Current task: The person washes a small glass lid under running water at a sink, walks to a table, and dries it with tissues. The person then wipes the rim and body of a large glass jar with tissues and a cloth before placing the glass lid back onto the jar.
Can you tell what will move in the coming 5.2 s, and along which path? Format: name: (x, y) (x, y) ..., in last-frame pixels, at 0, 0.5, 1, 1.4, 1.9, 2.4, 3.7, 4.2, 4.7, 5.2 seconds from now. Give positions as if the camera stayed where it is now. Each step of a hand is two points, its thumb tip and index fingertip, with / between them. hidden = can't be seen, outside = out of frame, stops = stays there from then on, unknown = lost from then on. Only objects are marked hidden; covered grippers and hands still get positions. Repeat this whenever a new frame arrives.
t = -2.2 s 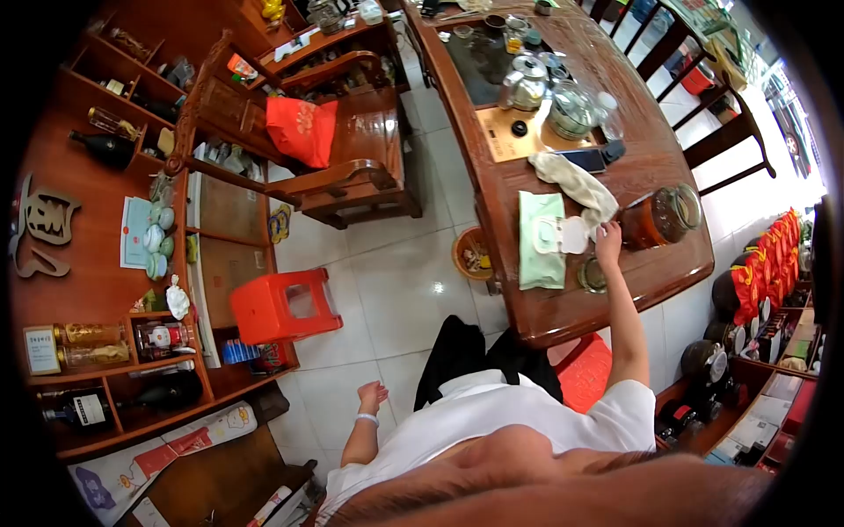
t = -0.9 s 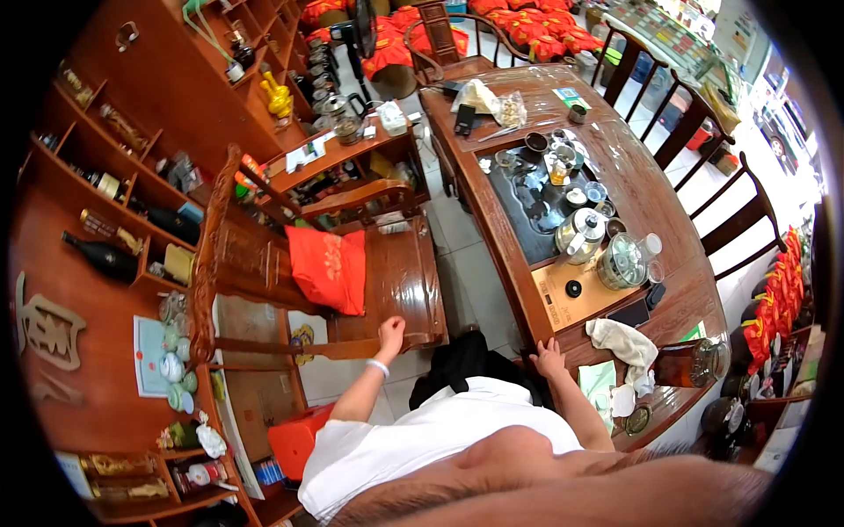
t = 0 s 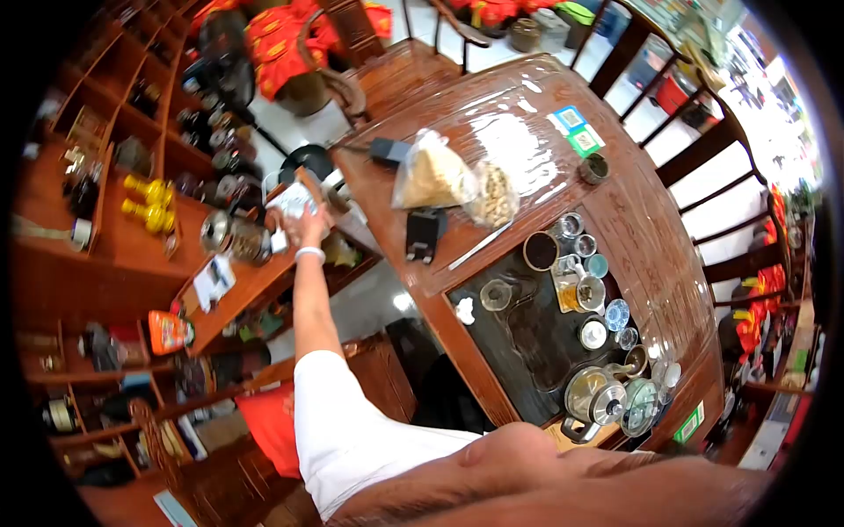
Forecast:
small greenish glass lid: (630, 504) (630, 504) (630, 504) (630, 504) (630, 504) (630, 504) (636, 522) (634, 517) (632, 512) (630, 508)
white paper tissue: hidden hidden (296, 205) (282, 181) (434, 183) outside outside (648, 524) (639, 515) (645, 520)
left hand: (324, 206)/(306, 206) (303, 197)/(290, 208) (303, 204)/(291, 212) (284, 179)/(272, 177) (421, 213)/(421, 191) outside (647, 525)/(646, 516) (640, 512)/(646, 505) (629, 510)/(636, 498) (630, 517)/(640, 502)
right hand: (541, 454)/(546, 449) (535, 487)/(539, 484) (539, 482)/(543, 481) (535, 477)/(541, 476) (555, 475)/(557, 473) outside outside (648, 526)/(650, 522) (636, 521)/(638, 519) (651, 516)/(649, 517)

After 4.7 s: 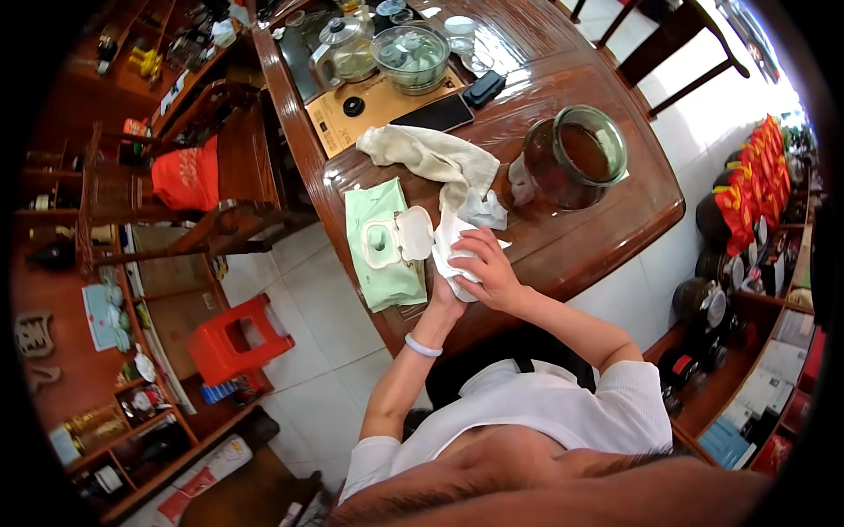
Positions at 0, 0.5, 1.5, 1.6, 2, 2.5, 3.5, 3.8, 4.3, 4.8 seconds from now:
small greenish glass lid: (483, 298) (486, 296) (524, 277) (524, 279) (494, 303) (488, 300) (502, 299) (498, 295) (493, 289) (513, 300)
white paper tissue: (456, 253) (501, 308) (544, 266) (539, 267) (510, 296) (536, 265) (534, 258) (517, 283) (554, 252) (522, 275)
left hand: (442, 247)/(466, 234) (466, 293)/(491, 267) (511, 268)/(539, 256) (511, 268)/(538, 256) (500, 303)/(504, 278) (478, 317)/(492, 283) (491, 316)/(508, 282) (489, 307)/(499, 279) (477, 302)/(493, 274) (518, 316)/(519, 281)
right hand: (461, 280)/(455, 265) (518, 305)/(510, 300) (555, 255)/(539, 253) (553, 252)/(537, 248) (507, 284)/(497, 276) (549, 244)/(531, 235) (539, 271)/(523, 254) (528, 292)/(515, 271) (574, 259)/(552, 262) (544, 282)/(524, 269)

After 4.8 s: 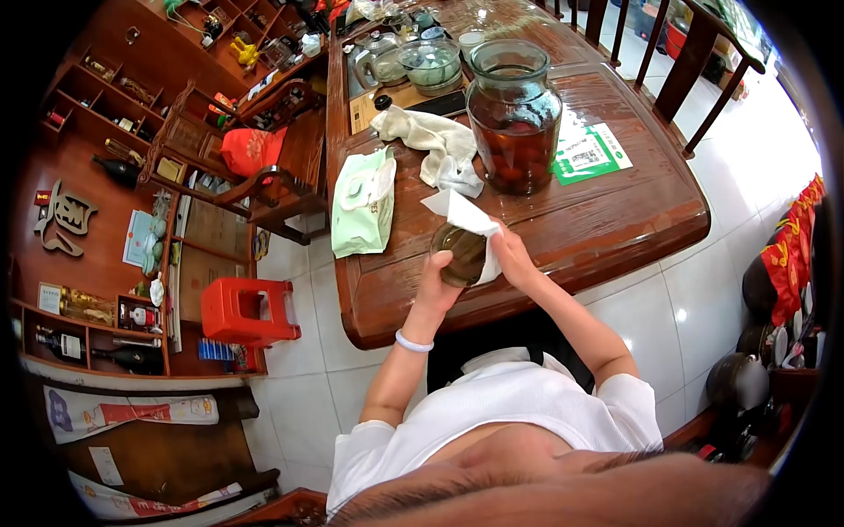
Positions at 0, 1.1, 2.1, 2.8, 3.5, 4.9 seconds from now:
small greenish glass lid: (459, 253) (462, 241) (468, 255) (466, 245) (442, 236) (447, 228)
white paper tissue: (471, 224) (495, 215) (464, 222) (468, 198) (467, 233) (464, 237)
left hand: (447, 252)/(465, 227) (445, 238)/(465, 222) (462, 245)/(470, 224) (442, 235)/(467, 220) (435, 238)/(446, 222) (409, 230)/(444, 215)
right hand: (494, 232)/(479, 223) (500, 227)/(488, 224) (468, 232)/(462, 223) (488, 207)/(468, 218) (476, 253)/(474, 226) (465, 249)/(469, 232)

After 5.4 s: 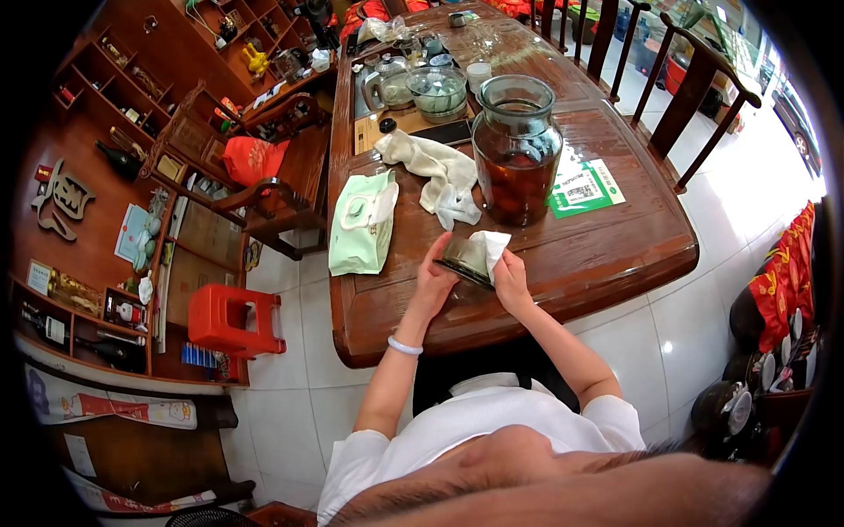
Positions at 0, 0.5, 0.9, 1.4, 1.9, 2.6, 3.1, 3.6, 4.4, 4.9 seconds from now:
small greenish glass lid: (466, 261) (464, 266) (464, 268) (463, 270) (446, 260) (445, 262) (449, 266) (443, 270) (450, 270) (438, 283)
white paper tissue: (492, 249) (509, 227) (448, 265) (491, 246) (466, 244) (469, 249) (477, 223) (471, 238) (470, 229) (473, 259)
left hand: (457, 273)/(455, 241) (464, 287)/(451, 248) (455, 272)/(442, 245) (461, 271)/(449, 250) (423, 253)/(440, 245) (415, 253)/(430, 246) (418, 256)/(433, 247) (419, 256)/(434, 247) (422, 257)/(438, 248) (424, 255)/(443, 246)
right hand: (493, 252)/(481, 247) (516, 233)/(505, 223) (460, 288)/(451, 274) (487, 257)/(482, 243) (472, 259)/(475, 224) (468, 260)/(465, 230) (472, 256)/(468, 221) (468, 263)/(468, 228) (471, 272)/(463, 239) (459, 280)/(454, 252)

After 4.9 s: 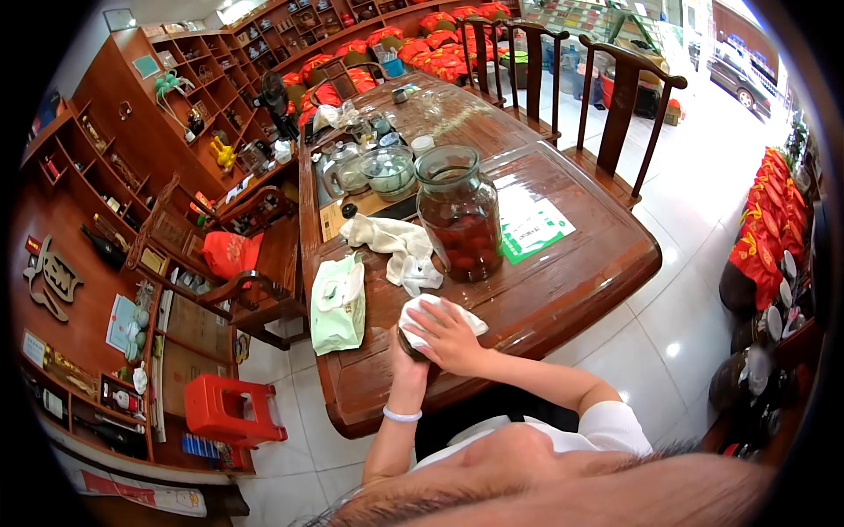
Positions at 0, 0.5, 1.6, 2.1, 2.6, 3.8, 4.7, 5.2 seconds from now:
small greenish glass lid: (413, 345) (429, 337) (428, 342) (440, 347) (424, 329) (423, 311) (422, 317) (415, 316)
white paper tissue: (435, 316) (446, 374) (432, 309) (433, 313) (452, 308) (448, 319) (472, 281) (429, 306)
left hand: (396, 322)/(411, 312) (399, 318)/(412, 334) (407, 319)/(426, 312) (414, 319)/(434, 314) (399, 319)/(419, 308) (400, 311)/(411, 306) (409, 314)/(413, 317) (416, 314)/(418, 318)
right hand: (427, 337)/(418, 313) (444, 313)/(426, 317) (437, 311)/(424, 308) (441, 310)/(432, 314) (459, 296)/(441, 288) (449, 332)/(447, 315) (493, 258)/(470, 258) (441, 327)/(436, 300)

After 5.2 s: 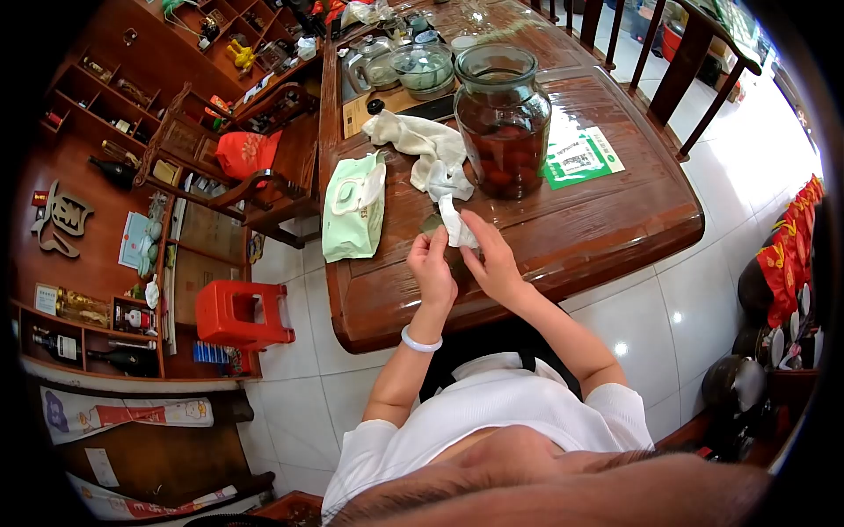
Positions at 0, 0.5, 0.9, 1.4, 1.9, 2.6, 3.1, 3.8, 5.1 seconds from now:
small greenish glass lid: (438, 232) (452, 229) (480, 255) (465, 259) (449, 234) (437, 221) (453, 242) (460, 247) (427, 213)
white paper tissue: (456, 224) (468, 206) (469, 220) (443, 222) (467, 271) (492, 264) (470, 208) (493, 237) (452, 207)
left hand: (439, 230)/(442, 235) (468, 242)/(466, 246) (479, 266)/(473, 270) (431, 235)/(448, 226) (412, 224)/(426, 219) (438, 238)/(440, 243) (417, 230)/(436, 219) (427, 231)/(448, 218) (421, 212)/(430, 191)
right hand: (466, 249)/(465, 218) (479, 224)/(476, 206) (471, 212)/(469, 217) (459, 220)/(455, 225) (476, 235)/(464, 237) (489, 246)/(481, 241) (478, 236)/(472, 222) (487, 216)/(467, 220) (469, 241)/(451, 219)

